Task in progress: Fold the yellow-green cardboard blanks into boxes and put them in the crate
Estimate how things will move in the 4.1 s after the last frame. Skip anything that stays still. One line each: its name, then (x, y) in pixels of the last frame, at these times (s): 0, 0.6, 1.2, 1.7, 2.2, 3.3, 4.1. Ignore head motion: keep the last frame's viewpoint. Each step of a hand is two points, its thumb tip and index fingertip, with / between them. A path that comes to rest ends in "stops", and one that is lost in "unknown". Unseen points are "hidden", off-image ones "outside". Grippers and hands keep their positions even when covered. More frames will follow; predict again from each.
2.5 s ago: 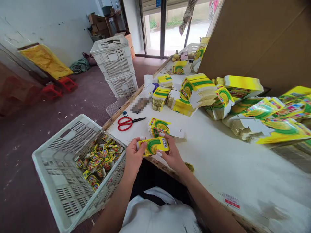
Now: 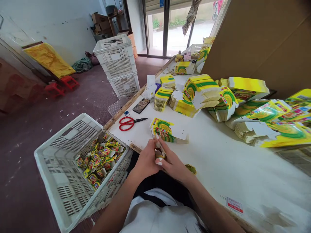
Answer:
yellow-green cardboard box: (158, 151) (154, 144) (157, 144) hidden hidden hidden hidden
yellow-green cardboard box: (163, 129) (163, 129) (163, 129) (163, 129) (161, 127) (153, 147) (160, 143)
left hand: (161, 160)/(160, 147) (149, 141)/(138, 137) (152, 143)/(144, 136) (103, 141)/(91, 139) (146, 146)/(143, 140) (145, 138)/(146, 140) (163, 155)/(154, 141)
right hand: (154, 154)/(151, 137) (165, 149)/(155, 141) (165, 148)/(161, 138) (170, 136)/(169, 125) (170, 136)/(167, 127) (161, 147)/(156, 147) (166, 140)/(169, 126)

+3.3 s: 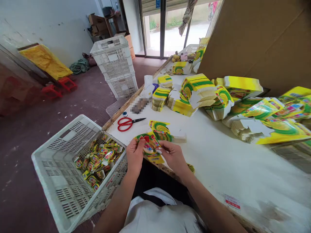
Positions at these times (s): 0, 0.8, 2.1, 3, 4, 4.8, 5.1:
yellow-green cardboard box: (150, 146) (157, 142) (153, 151) (151, 143) (150, 143) (151, 142) (153, 141)
left hand: (144, 138)/(145, 140) (162, 155)/(153, 140) (160, 156)/(154, 142) (147, 140)/(138, 136) (147, 140)/(138, 134) (148, 140)/(139, 134) (149, 140)/(141, 136)
right hand: (160, 147)/(154, 147) (164, 139)/(167, 125) (157, 154)/(145, 146) (162, 148)/(153, 140) (165, 150)/(155, 148) (163, 151)/(156, 146) (160, 147)/(164, 133)

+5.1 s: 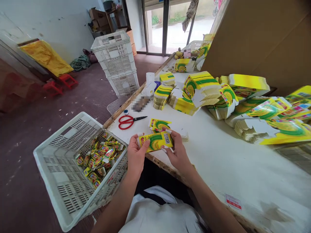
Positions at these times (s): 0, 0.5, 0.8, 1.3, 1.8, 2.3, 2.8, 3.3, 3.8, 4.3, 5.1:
yellow-green cardboard box: (155, 141) (159, 147) (135, 144) hidden hidden hidden hidden hidden hidden hidden hidden
yellow-green cardboard box: (161, 126) (161, 126) (161, 126) (161, 126) (140, 144) (158, 139) (158, 146) (160, 150) (160, 144) (157, 146) (145, 140)
left hand: (150, 139)/(142, 135) (156, 147)/(150, 141) (129, 145)/(122, 142) (133, 145)/(128, 141) (129, 133)/(139, 135) (148, 140)/(140, 131) (162, 156)/(154, 139) (160, 159)/(161, 143) (155, 153)/(151, 139) (156, 154)/(151, 140) (142, 148)/(132, 137)
right hand: (161, 146)/(165, 132) (166, 142)/(166, 137) (164, 141)/(166, 130) (169, 132)/(167, 125) (144, 160)/(148, 146) (168, 142)/(162, 142) (165, 139)/(163, 130) (163, 142)/(154, 137) (165, 145)/(159, 136) (166, 149)/(160, 146) (161, 144)/(163, 132)

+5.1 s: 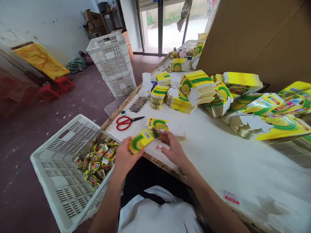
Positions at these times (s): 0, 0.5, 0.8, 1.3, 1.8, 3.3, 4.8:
yellow-green cardboard box: (158, 125) (157, 126) (132, 142) (144, 145) (153, 144) (148, 148) (94, 153)
left hand: (140, 149)/(130, 137) (139, 147)/(131, 140) (129, 139)/(139, 136) (143, 139)/(142, 140) (159, 154)/(152, 140) (144, 143)/(139, 138) (99, 148)/(82, 145)
right hand: (158, 144)/(160, 132) (166, 132)/(164, 124) (146, 154)/(148, 141) (155, 145)/(151, 144) (158, 146)/(158, 131) (159, 152)/(153, 149) (167, 131)/(163, 125)

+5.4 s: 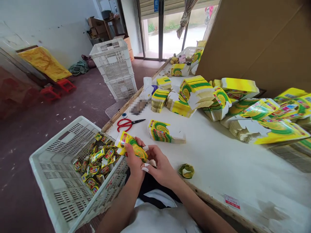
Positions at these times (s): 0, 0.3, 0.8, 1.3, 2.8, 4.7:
yellow-green cardboard box: (132, 146) (147, 147) (153, 151) (157, 157) (152, 151) hidden
yellow-green cardboard box: (161, 131) (161, 131) (161, 131) (161, 131) (161, 131) (150, 146)
left hand: (126, 145)/(140, 142) (149, 147)/(145, 144) (162, 164)/(155, 141) (166, 167)/(161, 147) (149, 146)/(142, 139) unknown
right hand: (142, 165)/(145, 153) (156, 152)/(153, 147) (163, 154)/(158, 147) (160, 149)/(154, 141) (168, 155)/(159, 152) (155, 154)/(154, 148)

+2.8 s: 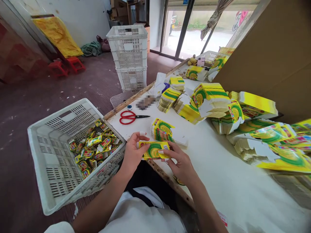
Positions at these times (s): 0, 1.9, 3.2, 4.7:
yellow-green cardboard box: (163, 130) (151, 144) (160, 149) (155, 146)
right hand: (167, 157)/(159, 151) (154, 153)/(155, 147) (163, 147)/(158, 144) (166, 152)/(159, 144)

